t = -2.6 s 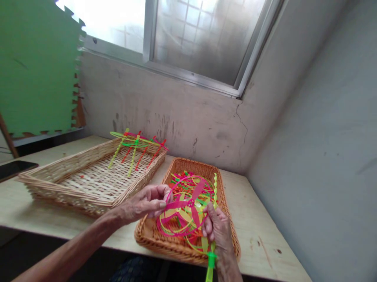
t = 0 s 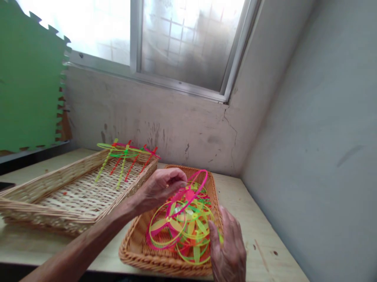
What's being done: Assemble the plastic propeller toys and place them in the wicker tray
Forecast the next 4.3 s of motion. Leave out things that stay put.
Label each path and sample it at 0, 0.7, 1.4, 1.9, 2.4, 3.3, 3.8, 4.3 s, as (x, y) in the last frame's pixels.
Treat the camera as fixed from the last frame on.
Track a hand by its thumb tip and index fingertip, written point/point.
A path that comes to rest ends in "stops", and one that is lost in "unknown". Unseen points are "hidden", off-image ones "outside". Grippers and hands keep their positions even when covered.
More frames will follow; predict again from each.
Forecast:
pink ring propeller: (190, 194) (179, 160) (182, 160) (181, 164) (175, 164) (184, 191) (189, 189) (186, 204)
yellow twisted stick with green slider: (203, 217) (176, 167) (185, 167) (184, 169) (174, 167) (187, 182) (189, 182) (186, 192)
left hand: (185, 184)/(184, 188) (179, 154)/(178, 157) (178, 147)/(179, 149) (178, 149)/(178, 152) (173, 148)/(174, 150) (188, 163)/(188, 169) (187, 150)/(184, 151) (189, 139)/(188, 137)
right hand: (210, 227)/(215, 212) (204, 235)/(199, 236) (206, 235)/(200, 234) (206, 235)/(202, 233) (206, 235)/(202, 232) (192, 188)/(191, 173) (199, 206)/(194, 200) (188, 226)/(180, 232)

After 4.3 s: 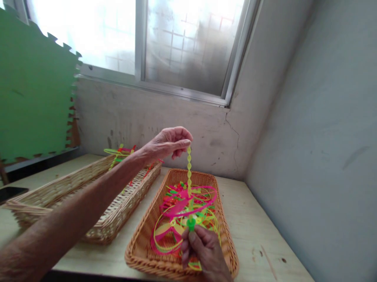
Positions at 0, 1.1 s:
pink ring propeller: (189, 208) (203, 202)
yellow twisted stick with green slider: (190, 196) (199, 188)
left hand: (192, 144)/(190, 142) (201, 185)/(208, 188)
right hand: (192, 230)/(184, 236) (203, 208)/(202, 223)

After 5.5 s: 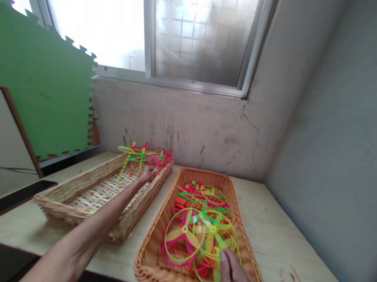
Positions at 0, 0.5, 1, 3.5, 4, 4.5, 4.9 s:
yellow twisted stick with green slider: hidden (159, 163) (168, 163) stops
pink twisted stick: hidden hidden hidden hidden (253, 259) (238, 240) (238, 239)

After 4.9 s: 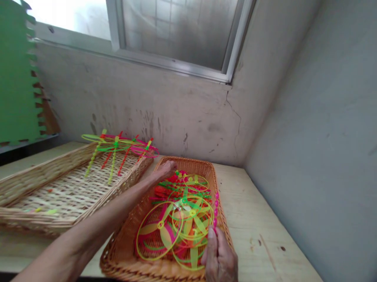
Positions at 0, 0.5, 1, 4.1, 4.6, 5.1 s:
pink twisted stick: (215, 220) (214, 220) (214, 221) (159, 261) (218, 236) (215, 226)
left hand: (172, 171)/(174, 173) (177, 172)/(175, 173) (178, 172)/(178, 171) (175, 202)/(176, 208) (187, 207)/(192, 206) unknown

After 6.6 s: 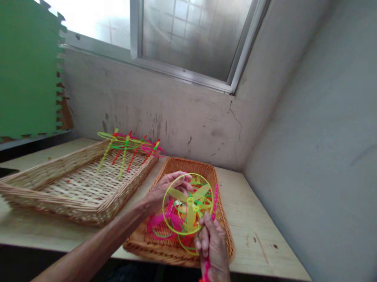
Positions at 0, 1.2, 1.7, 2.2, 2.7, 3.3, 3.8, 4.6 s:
pink twisted stick: (211, 231) (198, 229) (199, 229) (202, 219) (210, 210) (203, 185) (199, 168) (191, 160)
small red slider sleeve: (204, 280) hidden hidden hidden hidden hidden hidden (192, 168)
yellow ring propeller: (189, 202) (196, 192) (196, 191) (201, 193) (203, 198) (204, 173) (197, 160) (192, 150)
left hand: (186, 177)/(191, 182) (190, 191)/(190, 195) (191, 194)/(191, 199) (193, 202)/(198, 205) (191, 186)/(198, 182) (197, 168)/(194, 169) (192, 151)/(189, 153) (187, 143)/(188, 146)
right hand: (207, 214)/(201, 225) (193, 238)/(190, 247) (195, 235)/(191, 252) (202, 228)/(198, 235) (211, 220)/(209, 220) (213, 218)/(217, 206) (207, 229)/(204, 221) (208, 229)/(205, 222)

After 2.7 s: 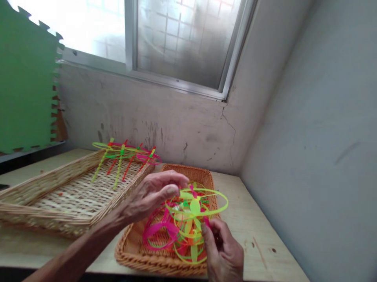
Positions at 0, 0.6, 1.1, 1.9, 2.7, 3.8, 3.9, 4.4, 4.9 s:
pink twisted stick: (204, 216) (196, 191) (193, 175) (185, 167) (181, 170) (195, 186) (212, 179) (213, 174) (219, 174)
small red slider sleeve: hidden hidden hidden (186, 175) (181, 180) (197, 215) (206, 209) (214, 199) (215, 196)
yellow ring propeller: (196, 204) (193, 179) (187, 167) (184, 158) (182, 162) (196, 191) (212, 184) (214, 182) (220, 177)
left hand: (181, 193)/(190, 189) (190, 174)/(187, 176) (185, 158)/(183, 160) (181, 150)/(182, 153) (181, 149)/(181, 151) (191, 143)/(192, 138) (190, 138)/(192, 131) (191, 146)/(192, 148) (197, 155)/(196, 157)
right hand: (204, 226)/(203, 227) (207, 224)/(211, 212) (202, 236)/(200, 229) (203, 236)/(202, 230) (204, 237)/(202, 230) (199, 222)/(195, 228) (203, 219)/(198, 223) (211, 206)/(208, 209) (213, 203)/(210, 205)

